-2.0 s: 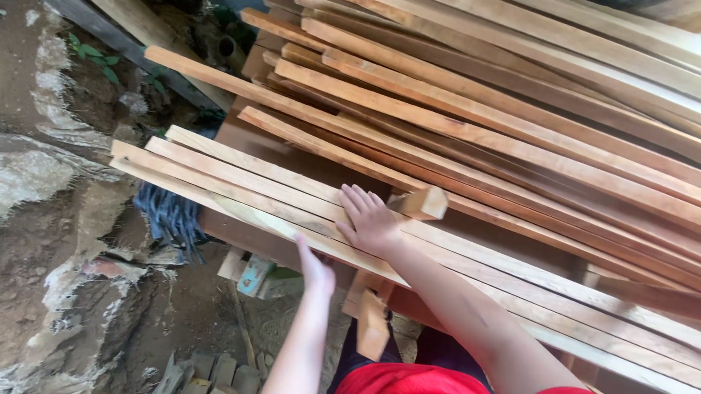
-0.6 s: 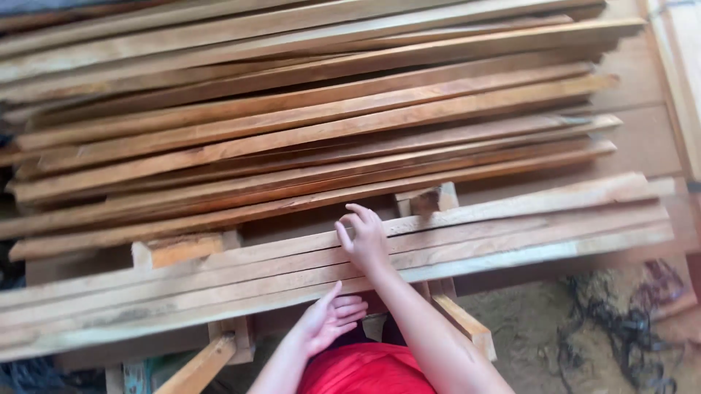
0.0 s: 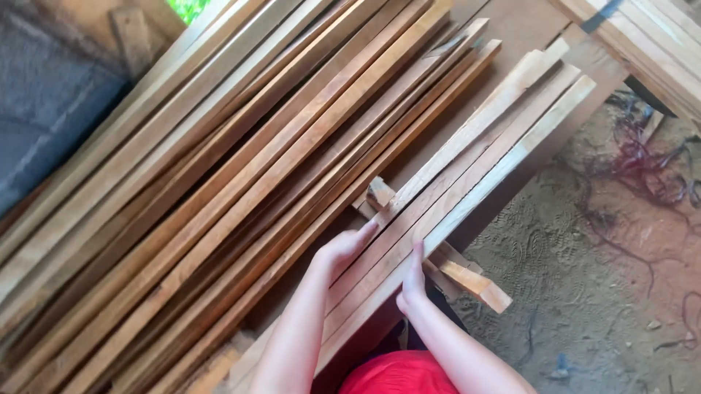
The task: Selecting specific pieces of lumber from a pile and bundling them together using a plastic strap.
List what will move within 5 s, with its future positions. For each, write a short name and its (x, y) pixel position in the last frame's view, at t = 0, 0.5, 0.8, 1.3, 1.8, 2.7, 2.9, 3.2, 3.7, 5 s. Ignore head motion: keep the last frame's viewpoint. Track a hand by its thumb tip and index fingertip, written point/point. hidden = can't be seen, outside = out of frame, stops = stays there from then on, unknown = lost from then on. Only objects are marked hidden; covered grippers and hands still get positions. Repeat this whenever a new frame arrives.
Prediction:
bundle of pale wooden slats: (356, 293) (352, 286) (348, 294) (324, 308) (328, 310) (329, 320) (332, 324) (305, 359) (284, 387) outside
left hand: (376, 222)/(365, 233) (374, 223)/(359, 247) (371, 228)/(359, 247) (348, 276)/(324, 260) (350, 294)/(315, 271) (362, 343)/(326, 323) (359, 351)/(322, 328) outside outside outside
right hand: (420, 243)/(410, 244) (418, 241)/(408, 251) (416, 239)/(408, 250) (411, 239)/(411, 243) (414, 235)/(410, 246) (295, 342)/(322, 306) (296, 350)/(312, 309) outside outside outside

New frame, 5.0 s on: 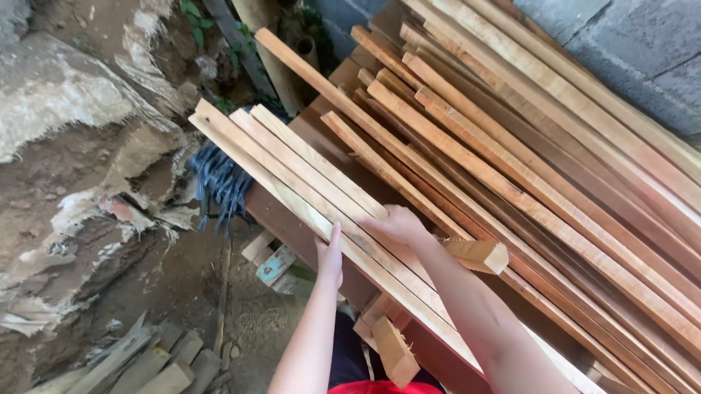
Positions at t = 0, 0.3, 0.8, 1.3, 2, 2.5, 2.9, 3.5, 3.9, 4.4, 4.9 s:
bundle of pale wooden slats: (476, 334) (475, 334) (466, 323) (485, 308) (486, 320) (513, 354) (519, 357) (516, 355) (518, 355) (523, 353) (531, 357)
left hand: (336, 225)/(321, 225) (332, 229)/(340, 234) (322, 203)/(322, 204) (324, 193)/(325, 197) (340, 203)/(330, 211) (455, 296)/(445, 265) (498, 383)/(533, 331) (478, 367)/(529, 330) (476, 368)/(528, 331) (477, 366)/(530, 330) (524, 364)/(531, 312)
right hand: (358, 220)/(381, 213) (363, 207)/(378, 214) (353, 188)/(362, 195) (349, 175)/(360, 186) (377, 204)/(386, 202) (442, 341)/(472, 321) outside/(500, 390) outside outside/(507, 393) outside/(522, 388) (576, 373)/(564, 372)

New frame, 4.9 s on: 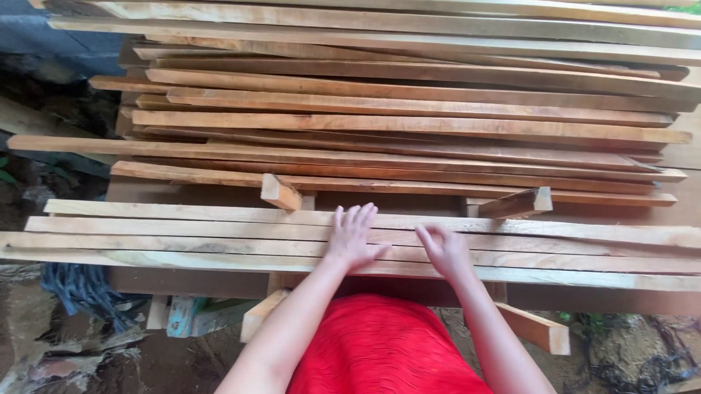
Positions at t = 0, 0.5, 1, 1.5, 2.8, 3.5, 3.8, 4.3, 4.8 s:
left hand: (389, 253)/(371, 211) (392, 240)/(371, 228) (393, 241)/(368, 232) (389, 239)/(365, 226) (386, 239)/(364, 224) (387, 241)/(364, 227) (385, 233)/(365, 227) (382, 278)/(371, 230) (360, 276)/(369, 229)
right hand: (415, 231)/(420, 235) (409, 234)/(432, 234) (409, 233)/(431, 231) (413, 234)/(411, 237) (407, 229)/(406, 233) (409, 235)/(403, 239) (398, 215)/(404, 234) (398, 259)/(413, 225) (414, 278)/(419, 229)

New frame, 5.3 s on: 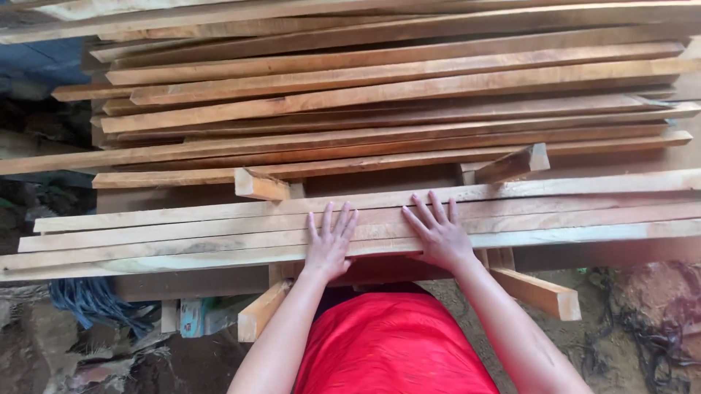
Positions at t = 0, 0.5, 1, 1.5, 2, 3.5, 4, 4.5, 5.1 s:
bundle of pale wooden slats: (381, 224) (381, 229) (303, 244) (293, 234) (331, 236) (391, 199) (391, 199) (391, 199) (370, 219)
dark plastic strap: hidden hidden hidden hidden hidden (137, 283) (150, 300) (156, 284) (257, 209)
left hand: (347, 262)/(355, 210) (352, 261)/(356, 208) (187, 275)/(189, 243) (151, 254)/(177, 254) (164, 254)/(193, 244) (93, 303)/(89, 300) (116, 281)/(125, 280) (172, 294)/(182, 291) (190, 262)/(211, 255)
right hand: (410, 259)/(405, 207) (400, 262)/(401, 201) (251, 250)/(241, 235) (156, 230)/(197, 222) (158, 240)/(198, 229) (131, 280)/(144, 279) (149, 304)/(152, 300) (131, 279)/(146, 269) (211, 196)/(216, 193)

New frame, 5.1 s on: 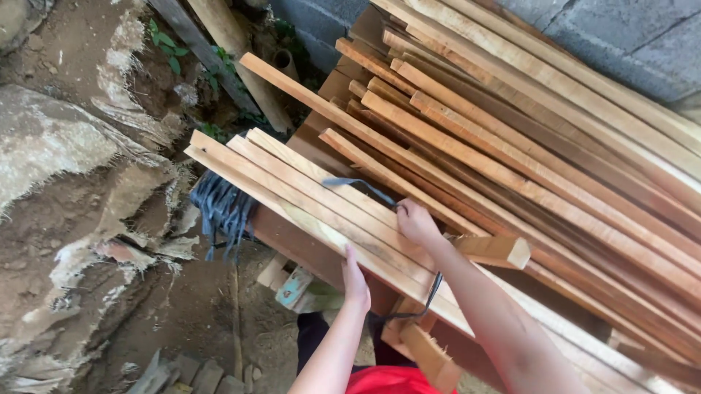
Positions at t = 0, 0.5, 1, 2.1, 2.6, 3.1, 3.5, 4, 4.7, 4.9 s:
bundle of pale wooden slats: (498, 323) (485, 313) (497, 319) stops
dark plastic strap: (427, 246) (422, 246) (431, 250) (430, 264) (427, 267) (439, 252) (433, 226) (416, 223) stops
left hand: (347, 247)/(348, 247) (340, 258)/(350, 256) (347, 291)/(364, 302) (370, 282)/(373, 276) (359, 289)/(360, 282) (363, 289)/(338, 277) (382, 287)/(382, 280) (413, 242)/(410, 239) (423, 240)/(414, 239) (429, 233)/(422, 232)
right hand: (399, 207)/(398, 205) (396, 213)/(392, 218) (397, 213)/(392, 208) (389, 219)/(400, 225) (410, 222)/(406, 227) (424, 226)/(422, 224) (429, 217)/(416, 230) (411, 223)/(407, 202) (420, 223)/(418, 220) (415, 227)/(413, 220)

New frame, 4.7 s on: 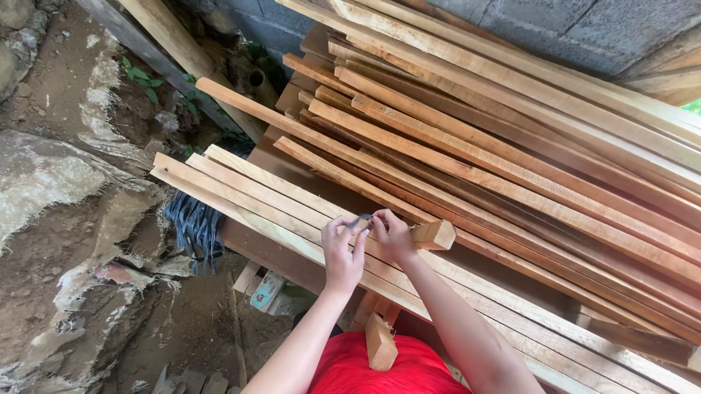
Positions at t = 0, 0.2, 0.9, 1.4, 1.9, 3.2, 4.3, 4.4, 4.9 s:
dark plastic strap: (365, 219) (367, 217) (364, 212) (366, 197) (360, 215) (374, 207) (373, 203) (380, 200) (372, 211)
left hand: (367, 233)/(360, 233) (377, 226)/(371, 226) (372, 202)/(367, 203) (364, 197)/(361, 199) (352, 225)/(348, 225) (372, 224)/(369, 222) (372, 218)/(367, 215) (370, 219)/(364, 217) (382, 197)/(377, 197)
right hand: (374, 218)/(373, 217) (371, 223)/(370, 217) (373, 219)/(371, 214) (379, 195)/(371, 200) (365, 206)/(365, 216) (377, 197)/(370, 198) (377, 210)/(373, 208) (380, 207)/(376, 206) (375, 222)/(369, 217)

